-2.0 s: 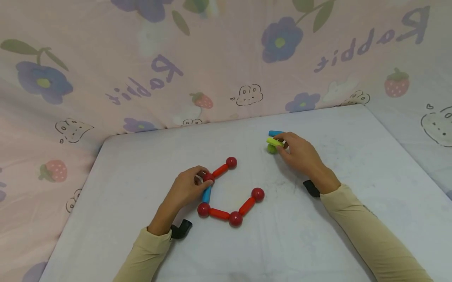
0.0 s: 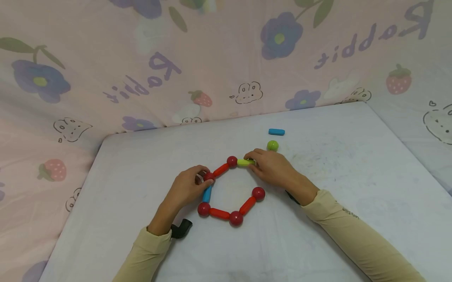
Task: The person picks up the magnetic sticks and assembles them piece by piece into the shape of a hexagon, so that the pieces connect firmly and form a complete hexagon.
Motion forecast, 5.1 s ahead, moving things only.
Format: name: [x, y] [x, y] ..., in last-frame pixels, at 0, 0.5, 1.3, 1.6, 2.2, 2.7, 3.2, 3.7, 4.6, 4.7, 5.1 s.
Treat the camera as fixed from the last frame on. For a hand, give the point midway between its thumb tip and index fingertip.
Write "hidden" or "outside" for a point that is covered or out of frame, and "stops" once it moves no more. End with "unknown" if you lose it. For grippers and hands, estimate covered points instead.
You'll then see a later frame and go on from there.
red and blue magnetic ball-and-stick chain: [204, 209] [204, 210] [204, 211] [204, 210] [210, 206] [211, 206] [222, 206] [242, 210] stops
yellow-green magnetic stick: [245, 162] [245, 165] [244, 168] [240, 166] [233, 158] [232, 157] [230, 155] [229, 159] stops
left hand: [213, 179] [213, 180] [212, 180] [209, 179] [205, 177] [205, 178] [208, 181] [215, 189] [221, 158] [226, 159] [227, 164]
right hand: [249, 164] [250, 167] [245, 174] [242, 177] [250, 172] [260, 182] [264, 172] [266, 164] [278, 142] stops

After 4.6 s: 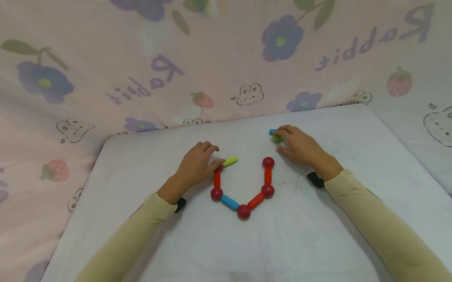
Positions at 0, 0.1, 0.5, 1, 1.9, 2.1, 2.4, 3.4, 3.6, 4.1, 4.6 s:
green magnetic ball: [277, 139] [277, 139] [277, 141] [274, 146] [270, 142] [270, 142] [262, 143] [248, 155] [246, 156] [241, 156] [241, 156]
left hand: [222, 159] [227, 160] [229, 165] stops
right hand: [279, 143] [279, 142] [279, 143] [276, 148] [271, 145] [270, 144] [263, 145] [249, 157] [246, 159] [241, 159] [240, 160]

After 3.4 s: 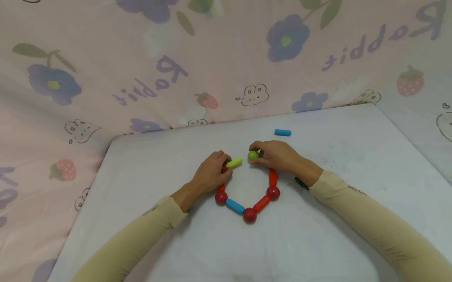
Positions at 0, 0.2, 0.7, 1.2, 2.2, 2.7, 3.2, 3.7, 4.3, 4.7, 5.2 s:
blue magnetic stick: [282, 132] [282, 132] [282, 132] [282, 132] [282, 132] [282, 134] [282, 137] [284, 137] [283, 140] [284, 142] [282, 146]
right hand: [253, 158] [251, 160] [246, 160] [245, 161] [289, 132] [289, 135] [290, 137] [290, 139] [290, 142] [290, 143] [289, 148]

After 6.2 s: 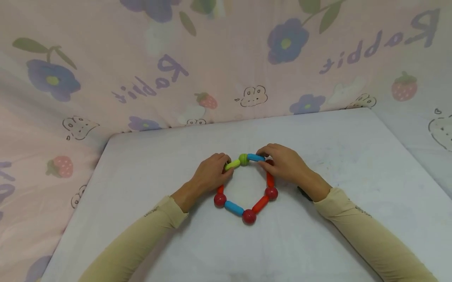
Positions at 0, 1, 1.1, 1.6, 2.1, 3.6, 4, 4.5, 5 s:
red and blue magnetic ball-and-stick chain: [249, 217] [249, 215] [249, 216] [249, 215] [249, 215] [248, 215] [242, 211] [235, 204] [232, 202]
left hand: [234, 167] [233, 165] [233, 166] [232, 167] [232, 167] [226, 200] [223, 193] [217, 186] [213, 184]
right hand: [261, 160] [262, 162] [262, 162] [263, 165] [263, 165] [273, 166] stops

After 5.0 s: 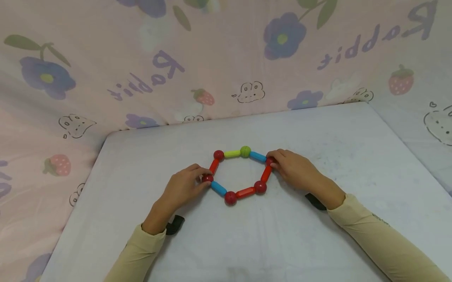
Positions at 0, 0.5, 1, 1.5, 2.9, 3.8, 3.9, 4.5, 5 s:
red and blue magnetic ball-and-stick chain: [230, 198] [230, 196] [226, 191] [225, 187] [236, 191] [239, 189] [236, 187] [232, 185] [232, 186]
left hand: [211, 181] [210, 180] [205, 179] [202, 179] [215, 178] [217, 177] [215, 177] stops

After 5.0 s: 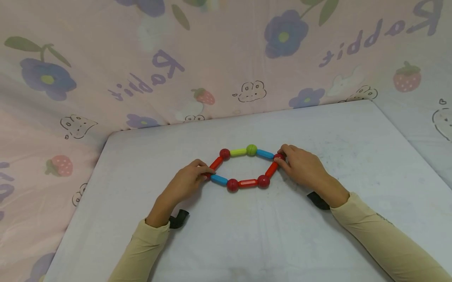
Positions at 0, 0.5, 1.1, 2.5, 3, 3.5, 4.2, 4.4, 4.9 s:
red and blue magnetic ball-and-stick chain: [232, 186] [232, 187] [232, 190] [241, 200] [229, 195] stops
left hand: [213, 177] [214, 179] [215, 180] [224, 185] [215, 177] stops

